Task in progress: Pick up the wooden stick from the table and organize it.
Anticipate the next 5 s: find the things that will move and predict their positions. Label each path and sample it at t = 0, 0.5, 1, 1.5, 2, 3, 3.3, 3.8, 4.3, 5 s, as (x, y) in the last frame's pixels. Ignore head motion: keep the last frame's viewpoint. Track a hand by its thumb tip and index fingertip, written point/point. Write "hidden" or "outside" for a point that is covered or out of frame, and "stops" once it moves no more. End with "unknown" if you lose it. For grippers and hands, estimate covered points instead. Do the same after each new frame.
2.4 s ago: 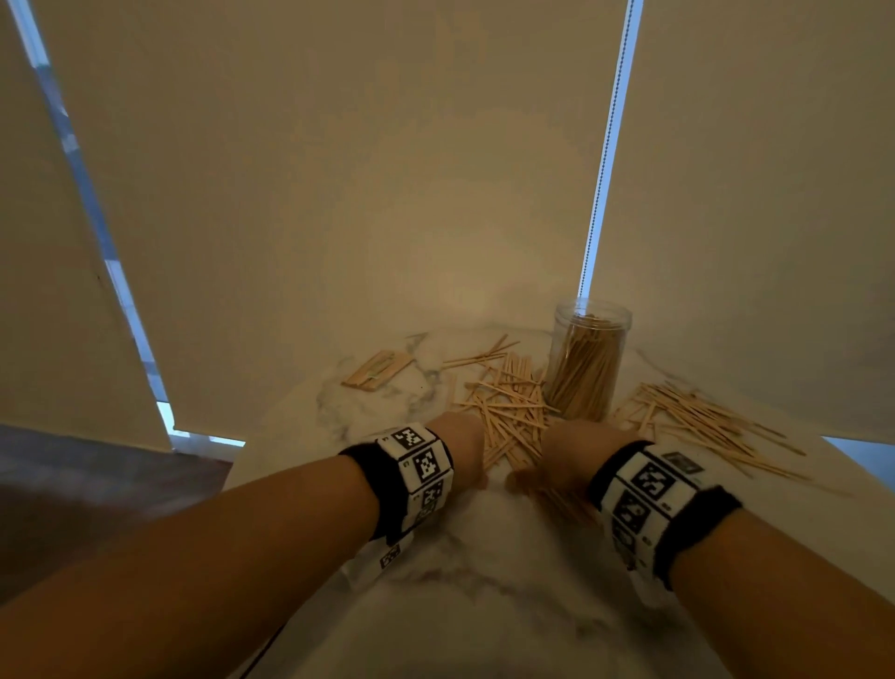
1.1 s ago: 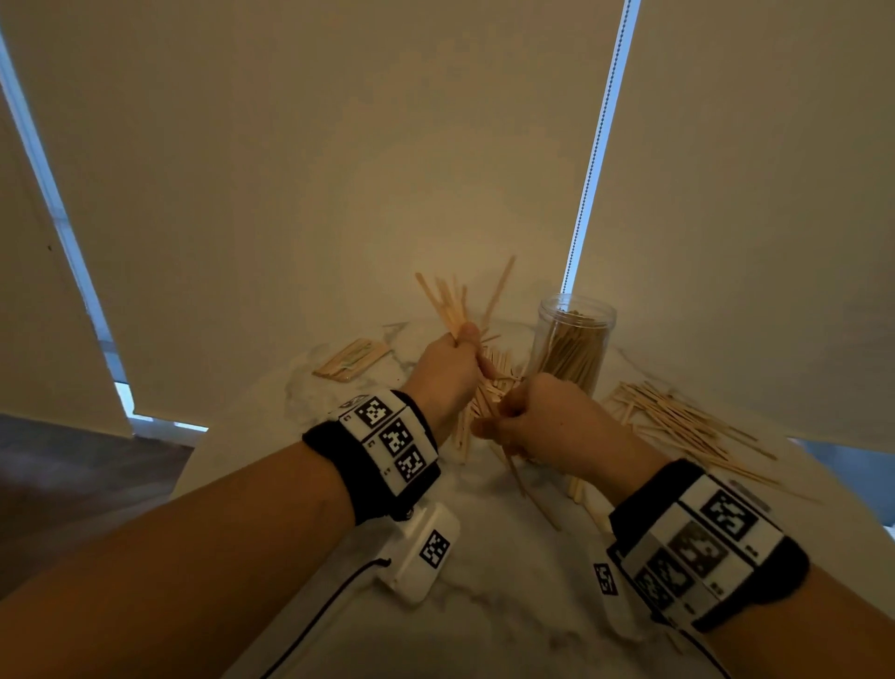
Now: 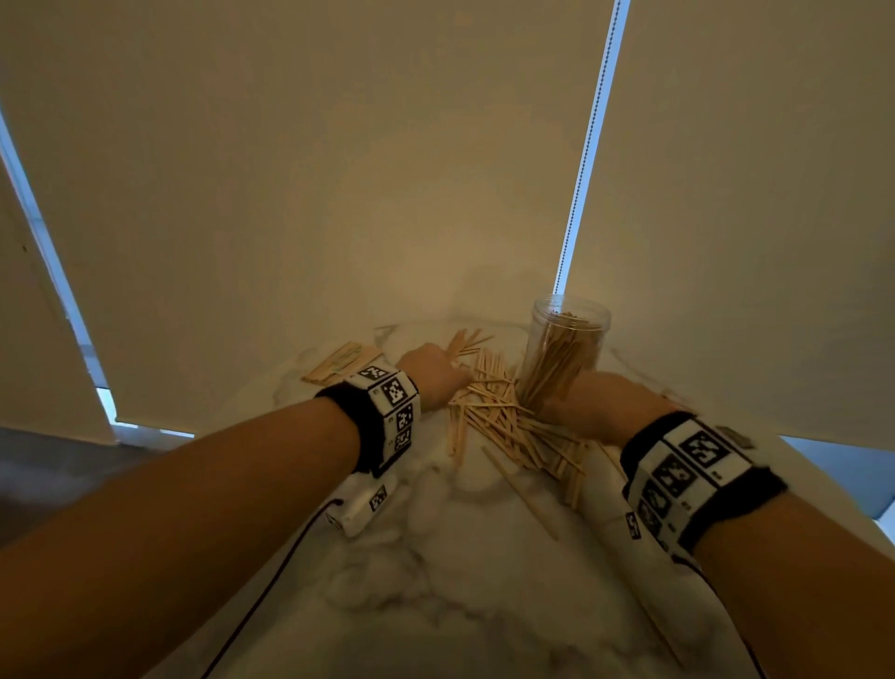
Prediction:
bundle of wooden sticks: (450, 358) (487, 417) (460, 444) (442, 420) (474, 386) (497, 302) (550, 297) (547, 309) (461, 282) (494, 265)
left hand: (476, 370)/(450, 386) (511, 419)/(477, 405) (470, 429)/(452, 430) (457, 408)/(462, 421) (506, 329)/(506, 360) (512, 282)/(524, 300) (571, 293)/(562, 324) (574, 306)/(547, 333) (456, 242)/(463, 258) (517, 262)/(544, 275)
right hand: (533, 400)/(553, 412) (573, 444)/(615, 446) (547, 479)/(576, 485) (567, 497)/(580, 510) (537, 400)/(543, 404) (553, 280)/(552, 299) (559, 241)/(588, 200) (561, 240)/(552, 237) (473, 370)/(491, 354) (499, 307)/(499, 285)

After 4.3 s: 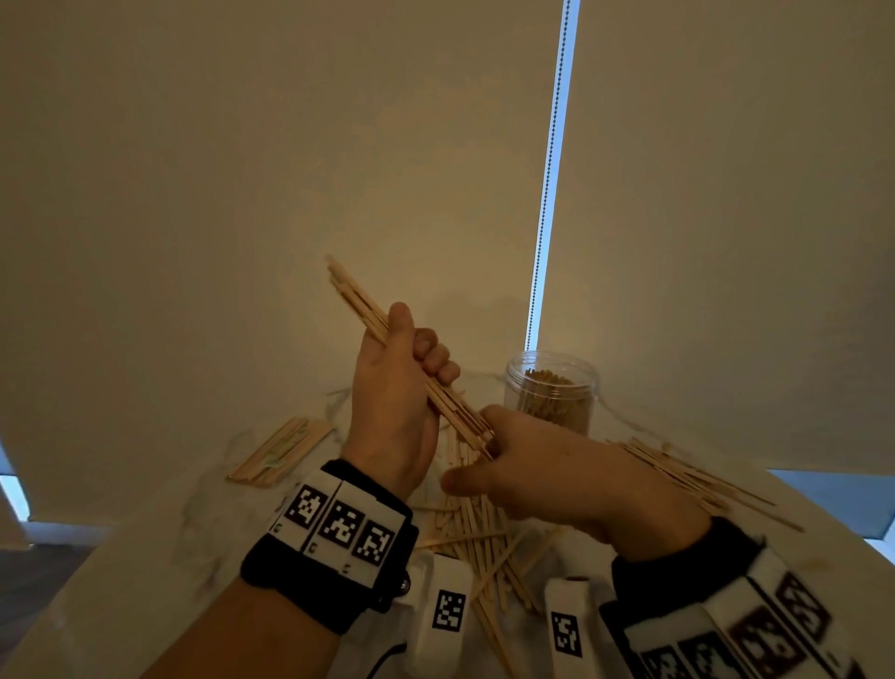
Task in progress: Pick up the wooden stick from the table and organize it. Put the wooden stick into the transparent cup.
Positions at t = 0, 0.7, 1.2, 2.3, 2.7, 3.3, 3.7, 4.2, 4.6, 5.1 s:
bundle of wooden sticks: (410, 358) (451, 332) (433, 416) (496, 405) (488, 384) (602, 355) (545, 388) (547, 413) hidden hidden
left hand: (399, 306)/(410, 326) (479, 327)/(514, 341) (410, 310)/(447, 336) (486, 318)/(482, 386) (459, 327)/(444, 382) (586, 405)/(494, 342) (568, 425)/(518, 356) (573, 419)/(517, 351) (464, 376)/(439, 398) (495, 424)/(457, 408)
right hand: (433, 479)/(457, 447) (461, 387)/(460, 354) (432, 449)/(444, 448) (501, 396)/(520, 409) (481, 374)/(513, 388) (635, 317)/(645, 364) (531, 358)/(553, 357) (525, 359)/(519, 373) (631, 405)/(654, 418) (603, 433)/(656, 450)

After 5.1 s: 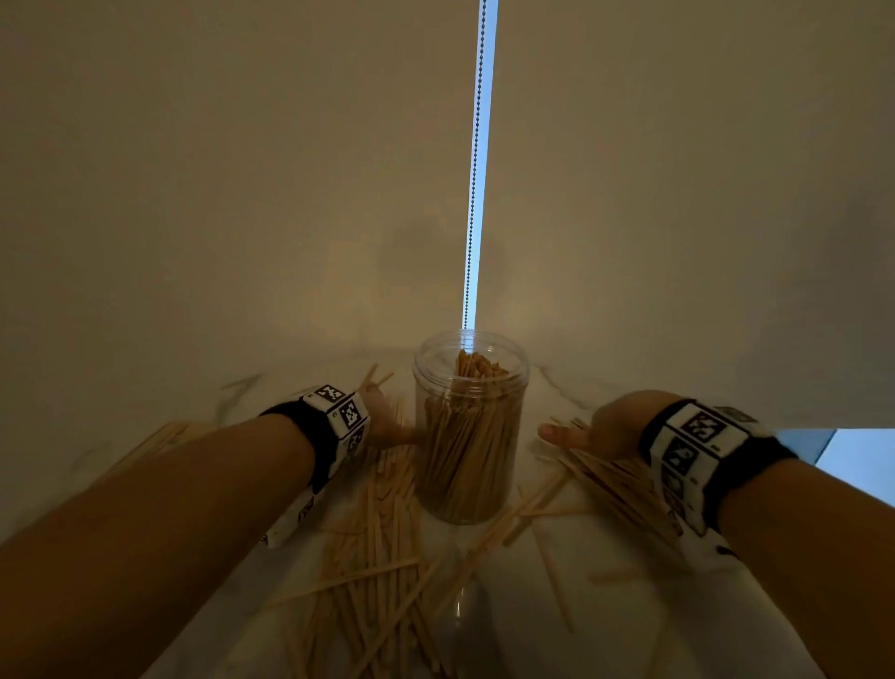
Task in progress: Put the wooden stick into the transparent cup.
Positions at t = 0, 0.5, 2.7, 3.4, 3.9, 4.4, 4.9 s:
bundle of wooden sticks: (387, 455) (375, 444) (230, 519) (256, 387) (249, 373) (245, 366) (297, 320)
left hand: (421, 414)/(381, 395) (399, 451)/(363, 430) (240, 476)/(271, 468) (265, 318)/(308, 364) (242, 304)/(262, 322) (235, 285)/(270, 336) (331, 302)/(400, 334)
right hand: (541, 422)/(602, 434) (524, 467)/(557, 456) (452, 641)/(473, 653) (276, 432)/(266, 380) (279, 541)/(340, 455) (284, 479)/(308, 513) (301, 407)/(315, 363)

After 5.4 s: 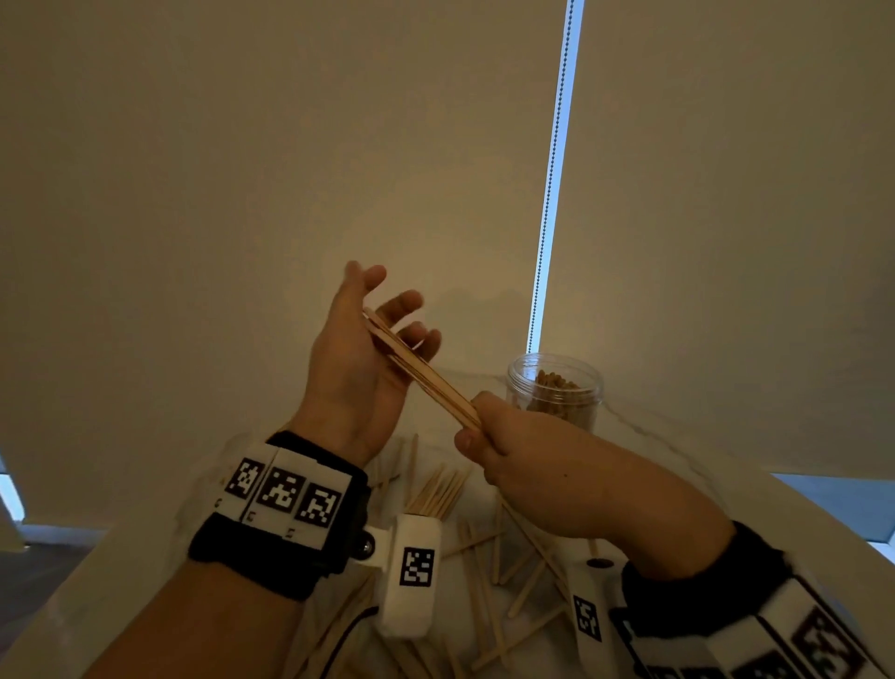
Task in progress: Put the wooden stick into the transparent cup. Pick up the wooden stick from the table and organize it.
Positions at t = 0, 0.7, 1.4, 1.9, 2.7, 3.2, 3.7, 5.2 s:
bundle of wooden sticks: (425, 374) (466, 410) (486, 381) (572, 378) hidden hidden hidden hidden
bundle of wooden sticks: hidden hidden hidden hidden hidden hidden (419, 542) (412, 675)
left hand: (368, 265)/(395, 275) (456, 300)/(489, 330) (479, 329)/(479, 369) (557, 403)/(487, 354) (566, 447)/(548, 401) (463, 506)/(432, 486) (433, 507)/(412, 503) (450, 677)/(404, 630)
right hand: (453, 430)/(471, 446) (458, 425)/(486, 441) (505, 338)/(523, 384) (576, 341)/(604, 359) (555, 326)/(560, 342) (586, 477)/(605, 485) (638, 501)/(649, 515) outside

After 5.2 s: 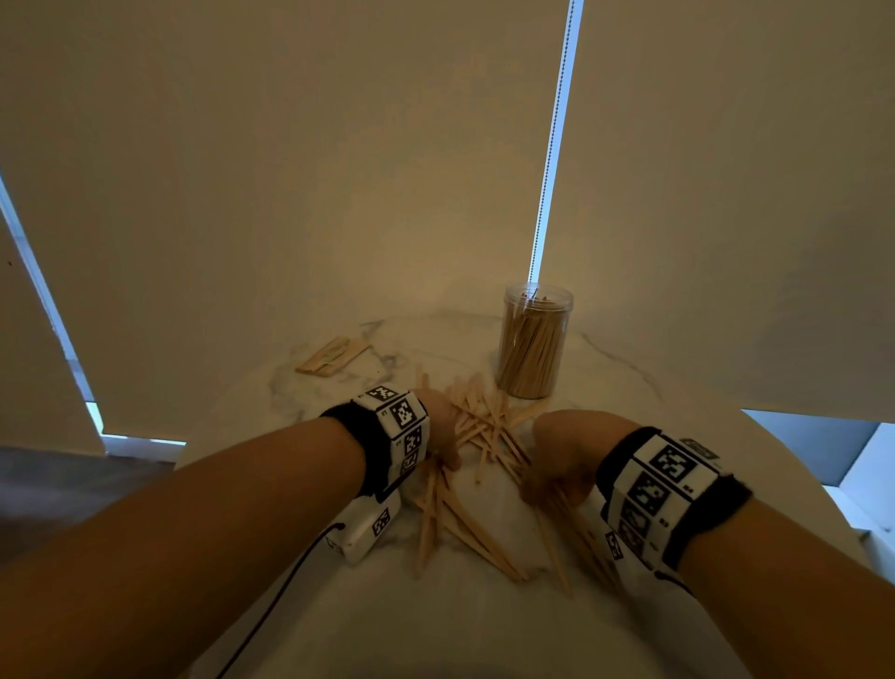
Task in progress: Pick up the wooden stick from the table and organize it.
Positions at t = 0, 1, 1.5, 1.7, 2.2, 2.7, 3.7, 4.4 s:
bundle of wooden sticks: (436, 462) (419, 401) (419, 320) (445, 297) (450, 299) (442, 293) (449, 274) (533, 281)
left hand: (460, 459)/(431, 442) (422, 391)/(429, 406) (425, 307)/(436, 317) (447, 291)/(460, 300) (461, 281)/(468, 303) (442, 273)/(454, 286) (455, 256)/(466, 268) (542, 292)/(527, 322)
right hand: (522, 495)/(551, 487) (535, 429)/(548, 438) (511, 342)/(513, 356) (484, 326)/(484, 338) (459, 321)/(456, 329) (457, 348)/(461, 356) (464, 339)/(467, 342) (534, 247)/(530, 223)

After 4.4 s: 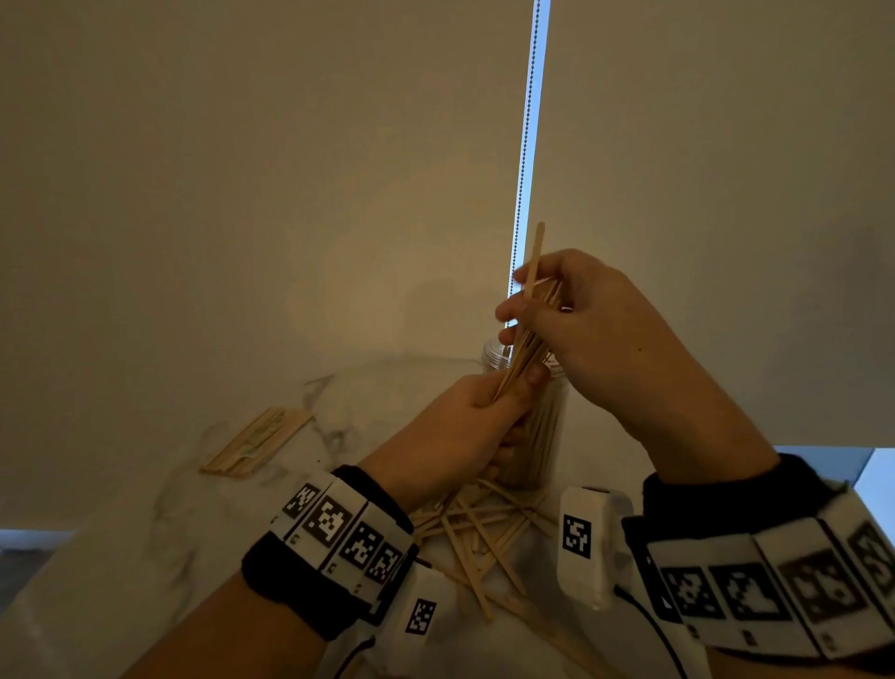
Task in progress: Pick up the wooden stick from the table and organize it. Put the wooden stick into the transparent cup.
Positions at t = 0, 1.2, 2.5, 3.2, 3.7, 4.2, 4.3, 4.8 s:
bundle of wooden sticks: (526, 350) (427, 356) (446, 357) (538, 310) (546, 320) (518, 362) (519, 371) (521, 373)
left hand: (542, 367)/(522, 411) (425, 298)/(435, 319) (390, 279)/(430, 320) (556, 394)/(482, 310) (544, 402)/(543, 363) (542, 396)/(525, 353) (549, 395)/(526, 353) (540, 403)/(539, 360)
right hand: (524, 300)/(516, 264) (456, 365)/(472, 344) (448, 376)/(471, 395) (572, 349)/(586, 355) (547, 295)/(589, 335) (509, 343)/(518, 334) (499, 346)/(504, 343) (501, 332)/(505, 345)

